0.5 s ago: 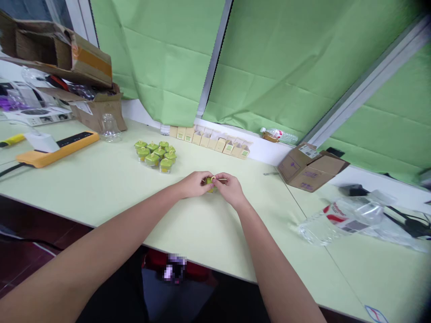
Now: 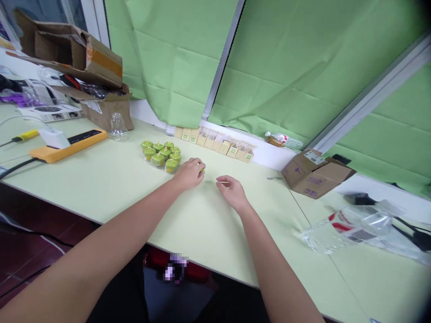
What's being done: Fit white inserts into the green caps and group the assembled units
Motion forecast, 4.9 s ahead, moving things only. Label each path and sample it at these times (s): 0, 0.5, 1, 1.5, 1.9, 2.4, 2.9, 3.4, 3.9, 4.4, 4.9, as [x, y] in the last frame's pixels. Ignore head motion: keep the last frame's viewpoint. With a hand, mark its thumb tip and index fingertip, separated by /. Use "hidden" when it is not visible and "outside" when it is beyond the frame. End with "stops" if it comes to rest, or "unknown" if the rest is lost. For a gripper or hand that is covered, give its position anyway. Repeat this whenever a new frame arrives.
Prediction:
small clear cup with green cap: [202, 170] [213, 177] [224, 184] [247, 189] [267, 193] stops
green plastic cap: [171, 163] [171, 163] [171, 163] [166, 164] [185, 174] [211, 189] [239, 172] [227, 178] [217, 183] [220, 185] [223, 185]
white insert: hidden hidden hidden hidden hidden hidden [233, 173] [221, 182] [217, 187] hidden hidden
small clear plastic cup: [170, 170] [170, 170] [170, 170] [184, 178] [195, 184] [210, 193] [211, 182] [202, 173] stops
left hand: [202, 172]/[206, 171] [187, 169]/[192, 169] [210, 182]/[222, 172] [189, 164]/[192, 161] [195, 172]/[201, 167] [214, 184]/[220, 173] [216, 188]/[217, 176] [207, 178]/[208, 165] [212, 189]/[226, 179] [212, 191]/[229, 185] [214, 192]/[230, 179]
right hand: [218, 183]/[217, 182] [218, 184]/[216, 183] [215, 184]/[218, 174] [256, 183]/[260, 182] [227, 178]/[229, 170] [214, 181]/[209, 179] [243, 170]/[240, 170] [221, 176]/[222, 177] [216, 178]/[213, 181] [212, 188]/[212, 185] [213, 191]/[213, 187]

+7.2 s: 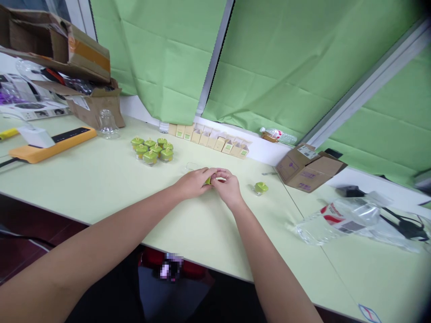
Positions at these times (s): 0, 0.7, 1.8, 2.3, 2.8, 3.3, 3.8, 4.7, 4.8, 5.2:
green plastic cap: [209, 180] [209, 179] [206, 172] [202, 172] [205, 174] [206, 174] [207, 176] [207, 179] stops
left hand: [210, 186]/[219, 172] [210, 185]/[218, 173] [210, 179]/[211, 168] [207, 179]/[207, 169] [209, 182]/[212, 171] [208, 182]/[212, 171] [209, 182]/[214, 172] stops
right hand: [212, 178]/[211, 178] [213, 178]/[211, 178] [223, 167]/[223, 170] [221, 171]/[221, 171] [225, 170]/[226, 168] [223, 170]/[224, 169] [215, 173]/[216, 174] [212, 179]/[208, 181] stops

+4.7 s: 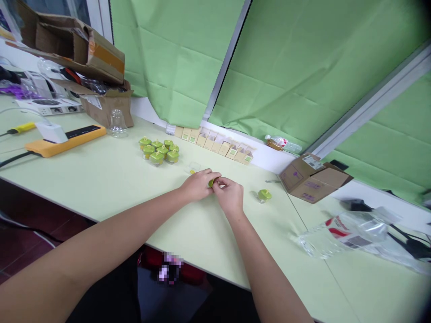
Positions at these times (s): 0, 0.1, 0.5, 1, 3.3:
left hand: [211, 187]/[221, 180] [211, 187]/[220, 180] [211, 187]/[220, 180] [212, 187]/[219, 179] [221, 189]/[219, 181]

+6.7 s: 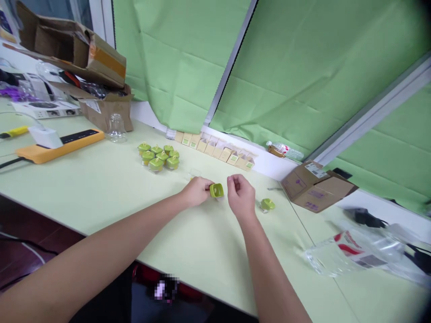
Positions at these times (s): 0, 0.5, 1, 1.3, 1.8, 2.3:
green plastic cap: [216, 190] [218, 191] [218, 191] [222, 188] [220, 185] [217, 181]
left hand: [213, 192]/[218, 193] [217, 192]/[218, 194] [217, 194]/[217, 195] [220, 196]/[225, 190] [221, 182]/[222, 183] [218, 175]/[218, 178]
right hand: [231, 175]/[230, 180] [217, 188]/[220, 183] [217, 189]/[220, 185] [222, 185]/[224, 183] [222, 183]/[223, 180] [226, 183]/[224, 177]

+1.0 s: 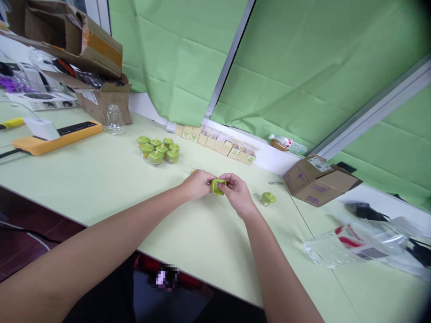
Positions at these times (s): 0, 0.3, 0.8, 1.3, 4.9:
green plastic cap: [218, 186] [222, 182] [220, 180] [217, 175] [216, 174]
left hand: [217, 189]/[217, 190] [219, 190]/[225, 185] [221, 176]/[222, 178] [218, 169]/[218, 172] [217, 168]/[216, 173]
right hand: [217, 183]/[220, 180] [222, 179]/[224, 177] [222, 178]/[223, 174] [226, 177]/[224, 171] unknown

